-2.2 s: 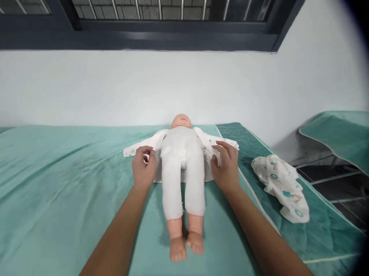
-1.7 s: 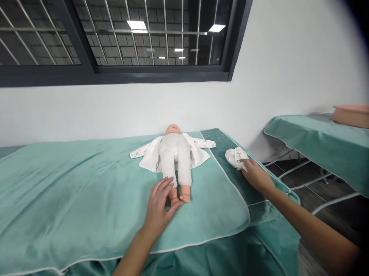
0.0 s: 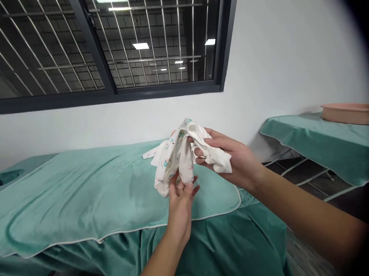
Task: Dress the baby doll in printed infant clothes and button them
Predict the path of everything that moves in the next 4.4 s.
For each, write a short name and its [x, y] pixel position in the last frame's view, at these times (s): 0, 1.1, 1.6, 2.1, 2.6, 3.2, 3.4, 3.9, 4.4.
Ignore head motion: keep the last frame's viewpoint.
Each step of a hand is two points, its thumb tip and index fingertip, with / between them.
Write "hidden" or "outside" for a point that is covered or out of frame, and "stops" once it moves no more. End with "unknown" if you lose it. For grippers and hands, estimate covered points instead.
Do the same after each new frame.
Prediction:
white printed baby pants: [186, 152] [177, 169] [169, 177] [178, 164] [176, 178] [176, 175] [180, 173] stops
left hand: [188, 181]/[181, 169] [156, 132]/[164, 132] [155, 141]/[163, 133] [162, 135]/[165, 142] [186, 160]/[183, 162] [187, 160]/[190, 158] [185, 162]/[188, 157] [184, 173]/[187, 166] [180, 158]/[186, 157]
right hand: [206, 142]/[197, 133] [185, 131]/[178, 130] [195, 146]/[196, 146] [199, 145]/[197, 139] [184, 143]/[188, 150] [184, 145]/[181, 149] [188, 141]/[183, 146] [186, 154]/[181, 154] [183, 166]/[177, 166]

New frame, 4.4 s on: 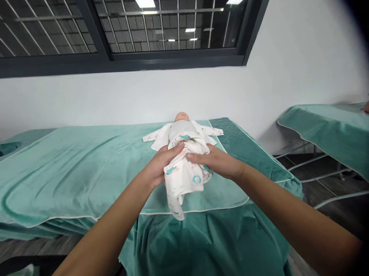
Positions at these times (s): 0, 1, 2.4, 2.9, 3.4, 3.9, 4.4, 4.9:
white printed baby pants: [186, 172] [188, 172] [184, 187] [183, 187] [187, 181] [185, 176] [190, 173] [188, 169]
left hand: [185, 147]/[193, 145] [189, 153]/[194, 151] [194, 170]/[190, 171] [196, 171]/[194, 172] [202, 171]/[203, 163] [193, 161]/[195, 155] [194, 171]/[199, 153] [191, 157]/[193, 151]
right hand: [189, 158]/[181, 156] [198, 142]/[189, 142] [193, 170]/[190, 171] [195, 170]/[193, 168] [206, 168]/[202, 161] [205, 160]/[204, 157] [209, 156]/[209, 154] [208, 155]/[207, 151]

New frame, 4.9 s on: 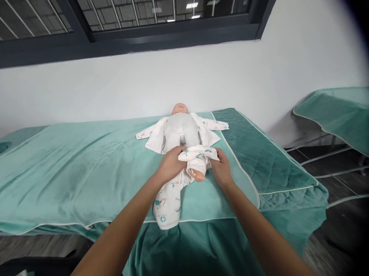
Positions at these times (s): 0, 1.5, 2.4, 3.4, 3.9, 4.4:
white printed baby pants: [184, 175] [178, 164] [181, 161] [181, 162] [185, 166] [190, 175]
left hand: [188, 161]/[190, 152] [174, 150]/[171, 150] [178, 154]/[177, 145] [173, 146]/[175, 150] [171, 153]/[177, 157] [180, 177]/[181, 172]
right hand: [208, 157]/[208, 152] [180, 141]/[184, 141] [179, 139]/[179, 140] [175, 148]/[175, 148] [178, 158]/[177, 157] [184, 164]/[182, 162]

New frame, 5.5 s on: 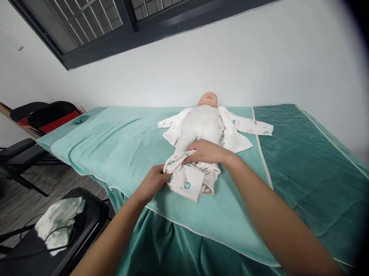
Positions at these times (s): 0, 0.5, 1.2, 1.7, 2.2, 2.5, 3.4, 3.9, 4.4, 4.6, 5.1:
white printed baby pants: [190, 176] [187, 174] [187, 172] [186, 168] [188, 169] [187, 168] [189, 168] [188, 171] [186, 166] stops
left hand: [175, 179]/[181, 175] [170, 159]/[170, 155] [180, 190]/[174, 171] [166, 171]/[177, 170] [167, 169]/[176, 167] [166, 166]/[169, 171] [165, 171]/[165, 162] [177, 150]/[180, 150] [173, 144]/[174, 144] [173, 141]/[176, 139] [173, 142]/[175, 139]
right hand: [182, 163]/[191, 162] [191, 170]/[187, 161] [183, 163]/[186, 159] [184, 153]/[183, 152] [184, 165]/[187, 161] [186, 160]/[190, 157] [188, 155]/[186, 149] [189, 157]/[195, 156] [187, 146]/[190, 148] [192, 142]/[193, 145] [193, 148]/[188, 138]

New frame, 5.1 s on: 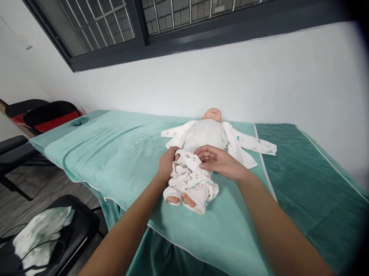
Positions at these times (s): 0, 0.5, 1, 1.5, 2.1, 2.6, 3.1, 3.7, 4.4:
left hand: [177, 154]/[180, 151] [179, 154]/[182, 153] [180, 155]/[183, 153] [181, 156]/[182, 155] [178, 155]/[180, 155] [174, 166]/[175, 162] [181, 159]/[179, 160] [182, 158]/[183, 156] [179, 161]/[184, 156]
right hand: [202, 166]/[196, 155] [203, 168]/[192, 159] [218, 150]/[214, 148] [210, 157]/[215, 163] [213, 169]/[216, 169] [209, 178]/[211, 177] [223, 160]/[228, 161] [212, 171]/[215, 167] [212, 172]/[209, 171]

